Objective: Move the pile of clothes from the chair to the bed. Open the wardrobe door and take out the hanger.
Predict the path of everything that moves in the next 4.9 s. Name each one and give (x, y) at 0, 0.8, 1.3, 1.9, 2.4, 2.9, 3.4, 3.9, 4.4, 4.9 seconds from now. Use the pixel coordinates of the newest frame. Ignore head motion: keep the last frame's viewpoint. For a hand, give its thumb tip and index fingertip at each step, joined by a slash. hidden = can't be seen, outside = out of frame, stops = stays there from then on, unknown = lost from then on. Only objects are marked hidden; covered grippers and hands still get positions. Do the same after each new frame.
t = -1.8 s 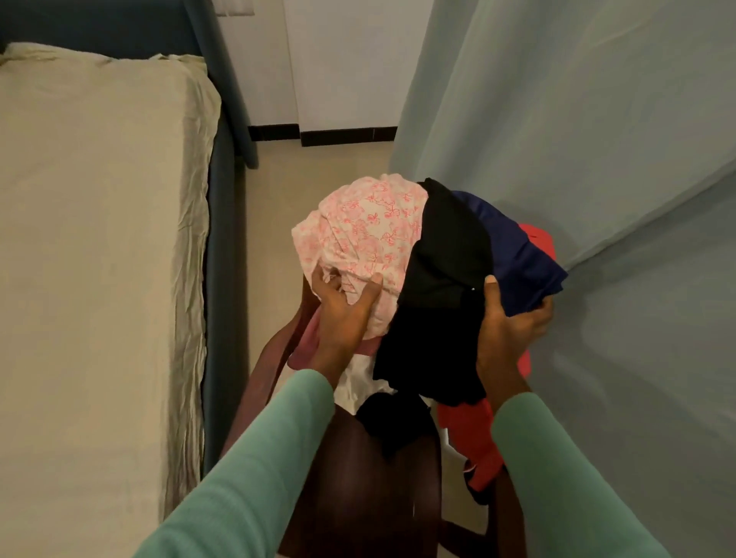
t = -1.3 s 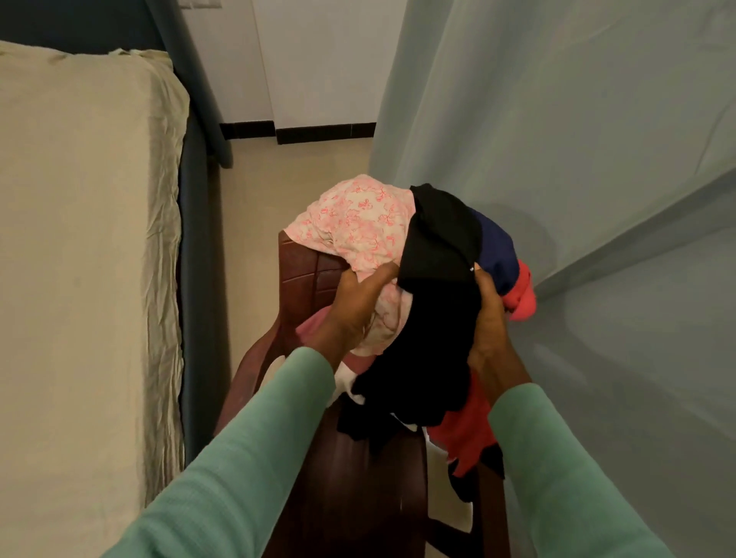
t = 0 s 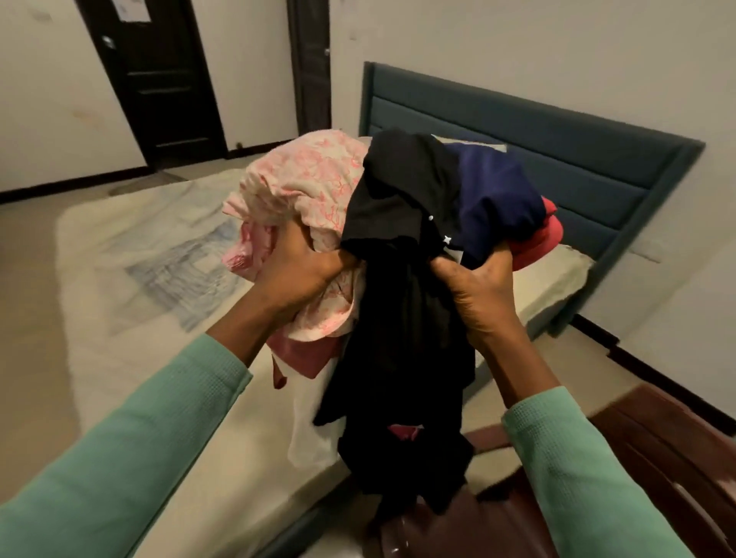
pile of mixed clothes: (391, 253) (288, 213) (324, 305) (299, 323) stops
dusky pink printed top: (305, 351) (201, 262) (270, 317) stops
left hand: (367, 247)/(335, 209) (252, 198)/(248, 202) (322, 295)/(325, 271) (304, 303)/(290, 283) (163, 368)/(118, 348) unknown
right hand: (428, 257)/(461, 231) (303, 194)/(320, 179) (356, 305)/(360, 302) (333, 292)/(348, 286) (209, 345)/(214, 323) outside unknown

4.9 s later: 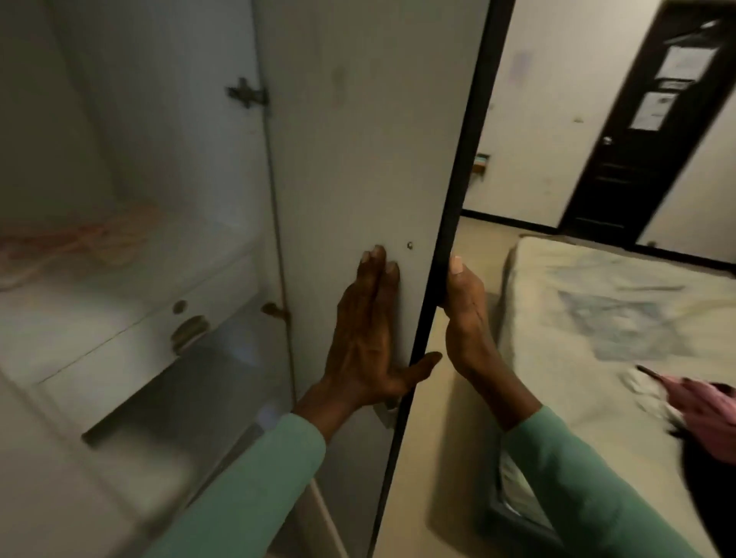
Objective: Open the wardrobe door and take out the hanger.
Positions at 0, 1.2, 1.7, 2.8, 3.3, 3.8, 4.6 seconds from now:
wardrobe door with paper notice: (362, 230) (383, 203) (258, 226) stops
plain wardrobe door: (46, 495) (46, 495) (46, 495) outside hidden hidden hidden
left hand: (444, 348)/(390, 262) (498, 249)/(487, 202) (376, 266)/(354, 232) (46, 353)/outside unknown
right hand: (454, 254)/(421, 264) (505, 204)/(504, 198) (383, 263)/(376, 246) outside unknown

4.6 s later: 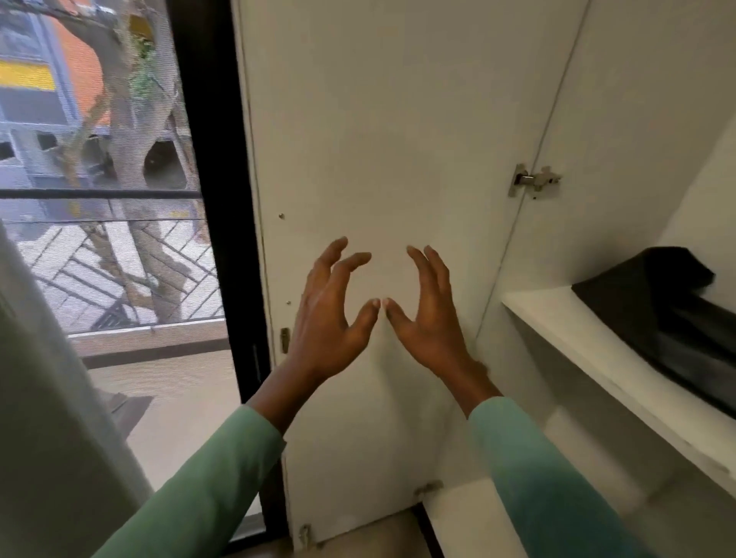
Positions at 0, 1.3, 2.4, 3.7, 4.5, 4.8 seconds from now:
left hand: (388, 307)/(375, 260) outside outside outside outside outside
right hand: (394, 303)/(417, 253) outside outside outside outside outside

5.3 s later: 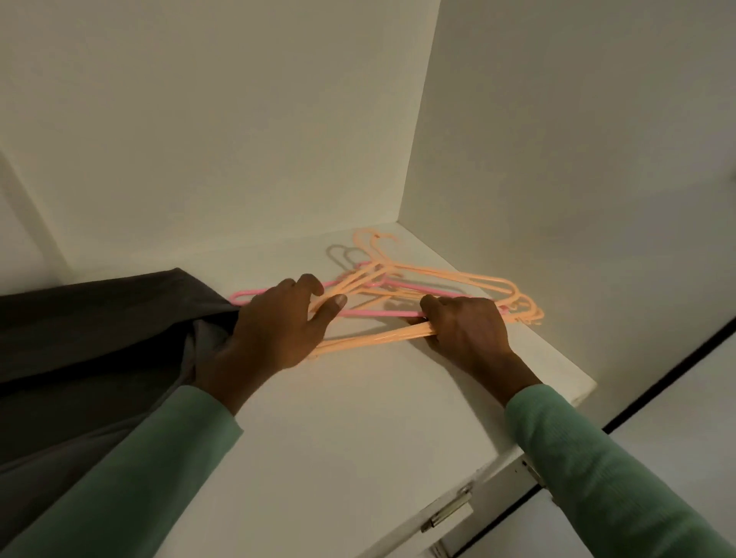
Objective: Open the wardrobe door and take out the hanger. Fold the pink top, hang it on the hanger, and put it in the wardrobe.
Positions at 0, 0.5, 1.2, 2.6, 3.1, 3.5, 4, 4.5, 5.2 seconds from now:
bunch of orange and pink hangers: (391, 299) (602, 402) hidden outside outside outside outside stops
left hand: (342, 297)/(318, 300) (569, 515)/(518, 348) unknown
right hand: (415, 317)/(435, 320) (644, 459)/(670, 482) unknown

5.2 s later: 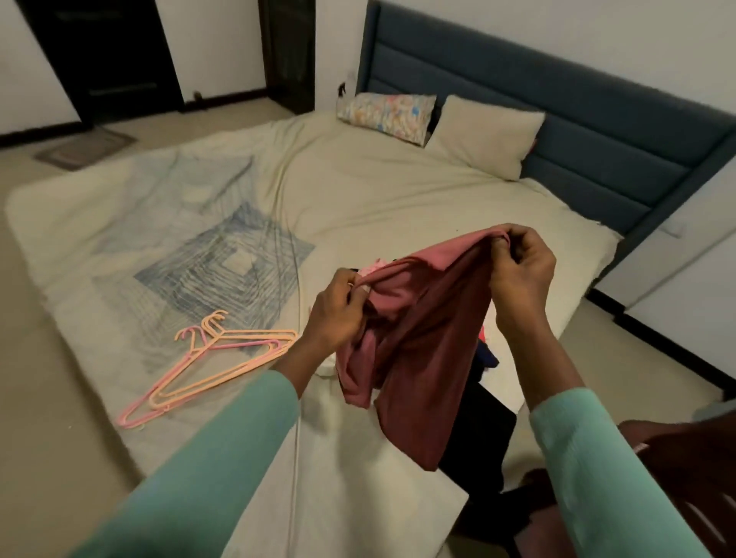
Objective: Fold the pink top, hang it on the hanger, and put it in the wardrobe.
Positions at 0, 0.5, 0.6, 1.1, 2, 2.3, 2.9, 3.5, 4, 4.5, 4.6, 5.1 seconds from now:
dusky pink printed top: (420, 339) (439, 340) (420, 354) (439, 460) (307, 474) (304, 502) outside outside outside outside (308, 507) (302, 449)
left hand: (364, 287)/(361, 289) (437, 284)/(400, 294) (425, 285)/(388, 293) (421, 337)/(425, 320) (246, 315)/(255, 320) (122, 367)/(139, 382) (151, 534)/(143, 528) outside outside (171, 495)/(177, 494) (164, 456)/(167, 454) (170, 421)/(177, 419)
right hand: (498, 239)/(490, 231) (584, 270)/(574, 262) (575, 273)/(565, 265) (438, 304)/(434, 305) (415, 454)/(420, 454) (450, 491)/(440, 460) (599, 502)/(595, 498) outside (696, 404)/(719, 385) (421, 342)/(415, 332) (387, 337)/(382, 328) (341, 323)/(339, 323)

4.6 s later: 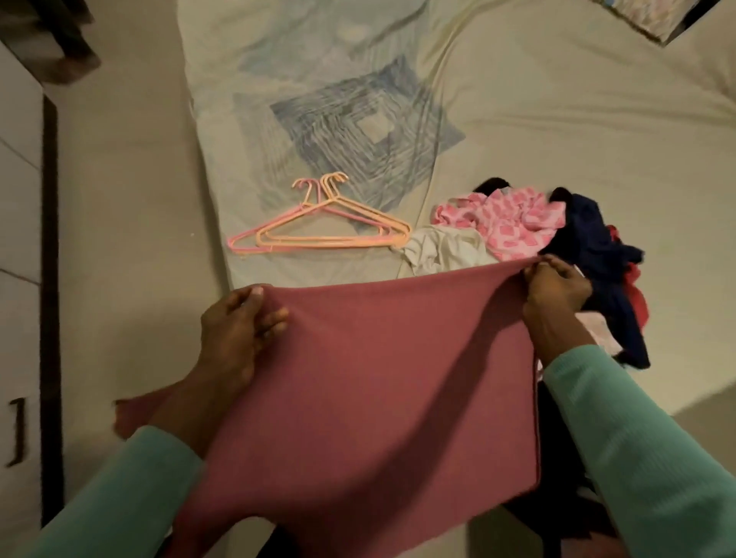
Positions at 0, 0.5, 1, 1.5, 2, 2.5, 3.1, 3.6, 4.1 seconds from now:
dusky pink printed top: (379, 408) (378, 343) (383, 362) (399, 433) (398, 456) (394, 448) (397, 442) (396, 445) (403, 451)
left hand: (261, 290)/(265, 290) (269, 263)/(275, 263) (268, 264)/(273, 269) (278, 413)/(273, 413) (281, 504)/(272, 493) (285, 522)/(269, 517) (306, 531)/(307, 542) (309, 533)/(310, 541) (303, 524)/(296, 524)
right hand: (536, 273)/(536, 260) (467, 237)/(465, 236) (476, 240)/(474, 251) (522, 398)/(528, 383) (520, 480)/(527, 476) (525, 485)/(529, 484) (528, 479)/(528, 487) (522, 481)/(525, 483) (526, 478)/(535, 483)

